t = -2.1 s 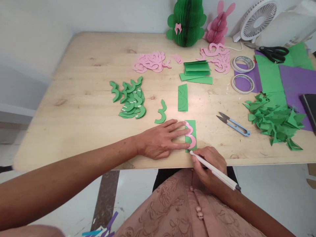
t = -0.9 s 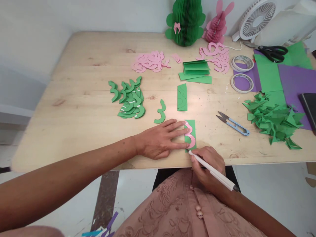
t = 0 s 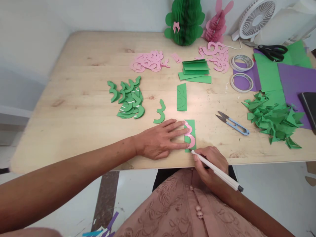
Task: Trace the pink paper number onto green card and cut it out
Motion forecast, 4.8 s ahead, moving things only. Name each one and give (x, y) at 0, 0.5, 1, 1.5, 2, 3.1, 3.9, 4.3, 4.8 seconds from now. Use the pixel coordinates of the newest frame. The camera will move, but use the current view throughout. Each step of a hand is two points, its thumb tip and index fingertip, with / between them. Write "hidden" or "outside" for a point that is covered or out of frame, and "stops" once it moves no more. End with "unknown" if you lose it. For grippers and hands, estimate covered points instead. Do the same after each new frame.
white pen: (217, 170) (219, 169) (212, 170) (212, 171) (215, 170) (220, 169) (221, 168) (223, 167) (219, 170)
right hand: (197, 155)/(194, 155) (199, 154)/(196, 155) (193, 156)/(190, 156) (194, 156)/(190, 156) (195, 155)/(193, 155) (200, 154)/(197, 154) (201, 153)/(199, 153) (202, 152)/(200, 152) (199, 155)/(196, 155)

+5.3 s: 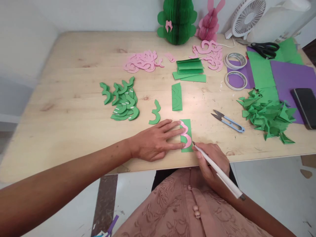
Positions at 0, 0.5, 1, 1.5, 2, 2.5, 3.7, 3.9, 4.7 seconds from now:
white pen: (219, 170) (208, 169) (207, 169) (225, 158) (220, 152) (219, 152) (208, 163) (207, 164) (221, 151)
left hand: (165, 150)/(186, 147) (166, 150)/(187, 147) (168, 149)/(189, 146) (170, 150)/(188, 147) (171, 149)/(188, 146) (170, 149)/(188, 146) (171, 149)/(190, 145) (172, 150)/(190, 144) (173, 151)/(189, 144)
right hand: (199, 153)/(194, 147) (196, 152)/(189, 142) (195, 152)/(189, 143) (203, 148)/(197, 143) (202, 143)/(199, 144) (201, 143)/(198, 145) (196, 147)/(187, 139) (195, 147)/(188, 139) (201, 142)/(199, 144)

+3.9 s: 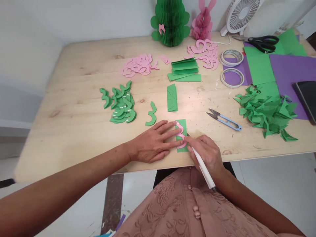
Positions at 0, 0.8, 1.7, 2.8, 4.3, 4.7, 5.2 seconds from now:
white pen: (201, 163) (214, 150) stops
right hand: (190, 147)/(182, 139) (195, 142)/(193, 144) (195, 142)/(193, 145) stops

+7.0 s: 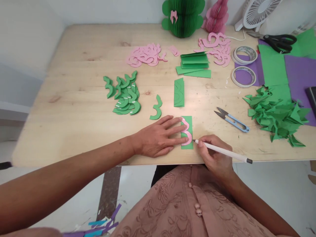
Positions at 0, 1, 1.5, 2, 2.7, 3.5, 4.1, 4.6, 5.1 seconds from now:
white pen: (222, 151) (223, 151) (223, 150) (224, 150) (221, 152) (225, 158) (206, 165) stops
right hand: (201, 142)/(199, 145) (201, 142)/(199, 145) (201, 142)/(200, 145) (201, 143)/(200, 146) (200, 143)/(198, 148) (202, 144)/(198, 139) (196, 147)/(189, 139) stops

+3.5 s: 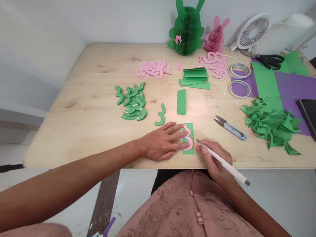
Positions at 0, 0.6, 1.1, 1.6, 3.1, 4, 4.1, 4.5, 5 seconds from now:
white pen: (223, 162) (206, 168) (205, 169) (205, 169) (205, 168) (201, 150) stops
left hand: (175, 152)/(190, 147) (175, 153)/(190, 148) (177, 154)/(189, 145) (178, 154)/(190, 145) (179, 155)/(190, 143) (178, 155)/(187, 144) (178, 155)/(187, 145) (176, 154)/(187, 141) (172, 149)/(185, 137)
right hand: (202, 149)/(198, 144) (196, 151)/(190, 144) (196, 152)/(190, 145) (196, 152)/(191, 145) (197, 152)/(191, 146) (190, 135)/(185, 130) stops

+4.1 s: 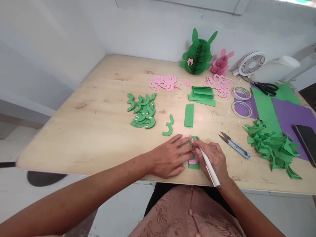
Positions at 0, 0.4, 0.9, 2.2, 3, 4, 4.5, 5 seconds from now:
white pen: (208, 165) (208, 164) (209, 164) (208, 166) (208, 166) (208, 166) (208, 166) (217, 159)
left hand: (185, 169)/(194, 158) (183, 167)/(194, 155) (179, 162)/(193, 150) (177, 159)/(191, 150) stops

